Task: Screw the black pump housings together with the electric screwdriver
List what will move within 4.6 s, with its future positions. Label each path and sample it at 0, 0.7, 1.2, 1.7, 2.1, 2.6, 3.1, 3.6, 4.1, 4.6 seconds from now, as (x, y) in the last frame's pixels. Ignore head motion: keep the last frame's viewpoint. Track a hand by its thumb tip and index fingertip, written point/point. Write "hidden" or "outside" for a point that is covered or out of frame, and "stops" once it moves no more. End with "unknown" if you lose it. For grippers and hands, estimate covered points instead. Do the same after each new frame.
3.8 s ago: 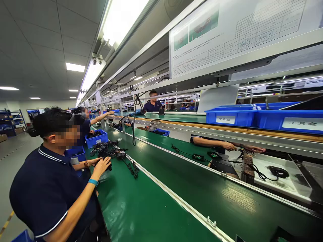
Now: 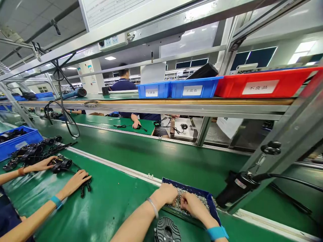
left hand: (174, 205)/(175, 203) (148, 209)/(146, 206) outside (139, 231)/(151, 228) (171, 203)/(174, 201) (171, 198)/(176, 203) (157, 196)/(157, 200) (156, 216)/(154, 213) (158, 216)/(157, 216) (156, 216)/(159, 219)
right hand: (187, 206)/(183, 208) outside outside (181, 203)/(186, 209) (193, 200)/(189, 202) (191, 201)/(189, 206) (173, 219)/(172, 220) (176, 224)/(172, 225) (177, 238)/(171, 221) (177, 236)/(172, 220)

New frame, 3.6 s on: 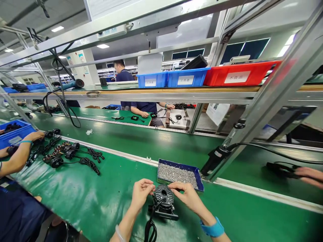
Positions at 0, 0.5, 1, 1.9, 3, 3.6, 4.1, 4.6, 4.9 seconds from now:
black electric screwdriver: (215, 160) (215, 160) (215, 160) (215, 160) (215, 160) (221, 163) (199, 174) (187, 172) (187, 171)
left hand: (155, 185)/(153, 184) (156, 185)/(156, 186) (155, 186)/(157, 187) (155, 184)/(157, 188) (166, 228)/(156, 185) (170, 228)/(161, 193) (169, 221)/(160, 193) stops
right hand: (170, 188)/(167, 190) (171, 196)/(167, 188) (171, 196)/(167, 188) (171, 197)/(167, 188) (181, 189)/(179, 181) (206, 162)/(213, 160) (233, 170)/(185, 161) (211, 167)/(174, 167) (210, 167)/(174, 166)

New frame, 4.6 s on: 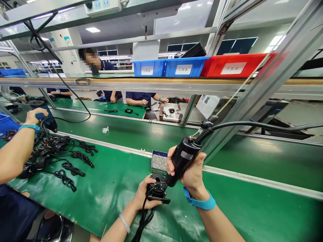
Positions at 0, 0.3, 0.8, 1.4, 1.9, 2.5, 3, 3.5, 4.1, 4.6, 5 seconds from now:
black pump housing with cable: (157, 188) (158, 188) (158, 189) (159, 189) (159, 190) (163, 190) (163, 189) (163, 189) (164, 186) (159, 187) (158, 186)
black electric screwdriver: (182, 160) (182, 159) (184, 164) (164, 153) (163, 157) (168, 144) (158, 144) (158, 150) (208, 155) (195, 159) (189, 161)
left hand: (161, 206)/(154, 182) (161, 207)/(155, 183) (162, 208)/(156, 183) (164, 208)/(158, 183) (165, 208)/(160, 185) (171, 202)/(162, 184) (170, 200)/(162, 185) (172, 202)/(163, 184) (176, 192)/(163, 174) (165, 205)/(167, 173) (160, 194)/(165, 177)
right hand: (206, 154)/(169, 156) (205, 155)/(170, 155) (206, 164)/(169, 163) (183, 145)/(154, 152) (176, 157)/(150, 162) (184, 138)/(158, 141) (171, 140)/(150, 147) (172, 146)/(150, 152) (250, 160)/(193, 148) (227, 153)/(181, 151) (213, 156)/(173, 157)

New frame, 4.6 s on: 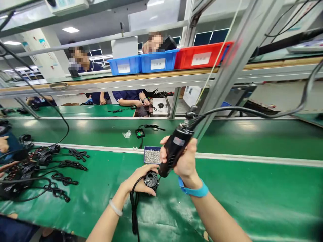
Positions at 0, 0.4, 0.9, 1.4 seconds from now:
black electric screwdriver: (175, 149) (169, 152) (164, 154) (176, 148)
left hand: (158, 197)/(158, 167) (153, 188)/(157, 170) (152, 186)/(152, 178) (154, 188)/(159, 165)
right hand: (198, 139)/(163, 144) (188, 143)/(157, 150) (180, 150)/(152, 160) (186, 139)/(169, 140)

